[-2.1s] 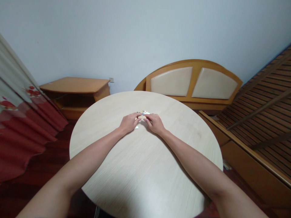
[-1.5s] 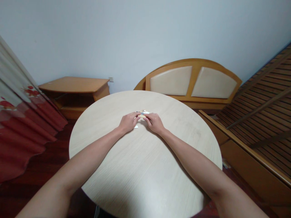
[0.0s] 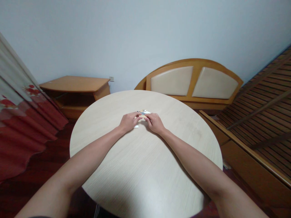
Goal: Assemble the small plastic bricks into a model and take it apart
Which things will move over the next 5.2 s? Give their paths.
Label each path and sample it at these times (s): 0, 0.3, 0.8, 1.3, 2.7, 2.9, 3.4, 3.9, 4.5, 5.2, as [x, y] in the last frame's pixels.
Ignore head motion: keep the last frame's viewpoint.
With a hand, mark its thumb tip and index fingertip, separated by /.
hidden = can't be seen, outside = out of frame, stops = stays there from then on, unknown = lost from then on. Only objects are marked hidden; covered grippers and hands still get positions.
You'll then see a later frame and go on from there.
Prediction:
left hand: [141, 117]/[142, 116] [140, 117]/[141, 118] [139, 116]/[139, 118] [139, 117]/[141, 117] [135, 118]/[134, 117] [138, 119]/[140, 119] [138, 118]/[138, 121] [138, 118]/[138, 122] [138, 118]/[138, 122] [139, 119]/[141, 117]
right hand: [144, 118]/[142, 118] [144, 118]/[143, 119] [143, 119]/[142, 117] [144, 118]/[143, 118] [147, 118]/[145, 117] [149, 114]/[147, 113] [148, 115]/[144, 115] [154, 110]/[151, 115] [154, 114]/[152, 116] [147, 118]/[144, 116]

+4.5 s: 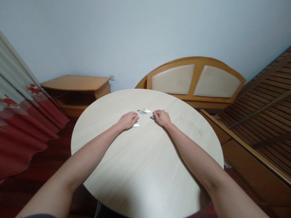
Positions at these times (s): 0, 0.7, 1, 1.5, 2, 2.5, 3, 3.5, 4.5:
small lavender-gray brick: hidden [146, 114] [142, 116] [142, 117] stops
right hand: [154, 113]/[153, 115] [148, 116]/[144, 115] [143, 118]/[140, 118] stops

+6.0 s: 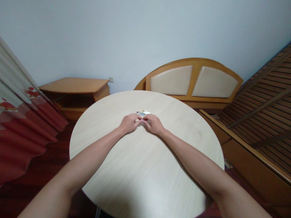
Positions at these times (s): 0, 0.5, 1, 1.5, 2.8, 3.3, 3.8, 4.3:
small lavender-gray brick: [142, 121] [147, 117] [155, 119] [154, 120] [157, 128] stops
white brick plate: hidden hidden hidden hidden [154, 114] [158, 114] [142, 118] [142, 118]
right hand: [142, 121]/[142, 121] [148, 118]/[147, 118] [156, 120]/[156, 120] [155, 120]/[156, 120] [156, 115]/[155, 115] [159, 114]/[158, 114] [143, 119]/[142, 119] [143, 119]/[141, 117]

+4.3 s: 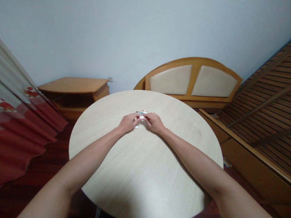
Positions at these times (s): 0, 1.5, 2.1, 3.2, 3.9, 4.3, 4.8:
white brick plate: [142, 117] [143, 117] [143, 117] [142, 118] [135, 124] [135, 127] [134, 127]
small white brick: [146, 112] [146, 112] [146, 112] [146, 112] [146, 112] [145, 112] [154, 115]
left hand: [141, 119]/[141, 118] [141, 119]/[143, 116] [140, 119]/[142, 117] [140, 120]/[141, 117] [135, 126]/[134, 124] [136, 130]/[137, 126] [135, 129]/[136, 128]
right hand: [143, 118]/[141, 117] [144, 118]/[144, 122] [143, 118]/[143, 122] [142, 119]/[142, 118] [154, 112]/[151, 112] [150, 113]/[145, 113] [155, 115]/[153, 115]

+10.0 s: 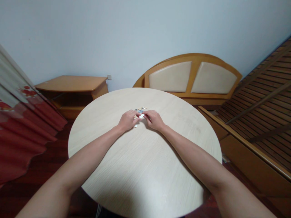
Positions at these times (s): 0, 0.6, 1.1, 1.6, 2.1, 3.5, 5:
white brick plate: [141, 117] [141, 115] [141, 116] [141, 116] [141, 116] [134, 125] [134, 126]
small white brick: [142, 117] [142, 115] [142, 116] [142, 116] [142, 116] [135, 125] [135, 127]
left hand: [140, 118]/[140, 117] [140, 116]/[140, 117] [139, 115]/[139, 118] [138, 115]/[139, 118] [138, 114]/[139, 118] [134, 127]/[134, 125] [137, 119]/[138, 115]

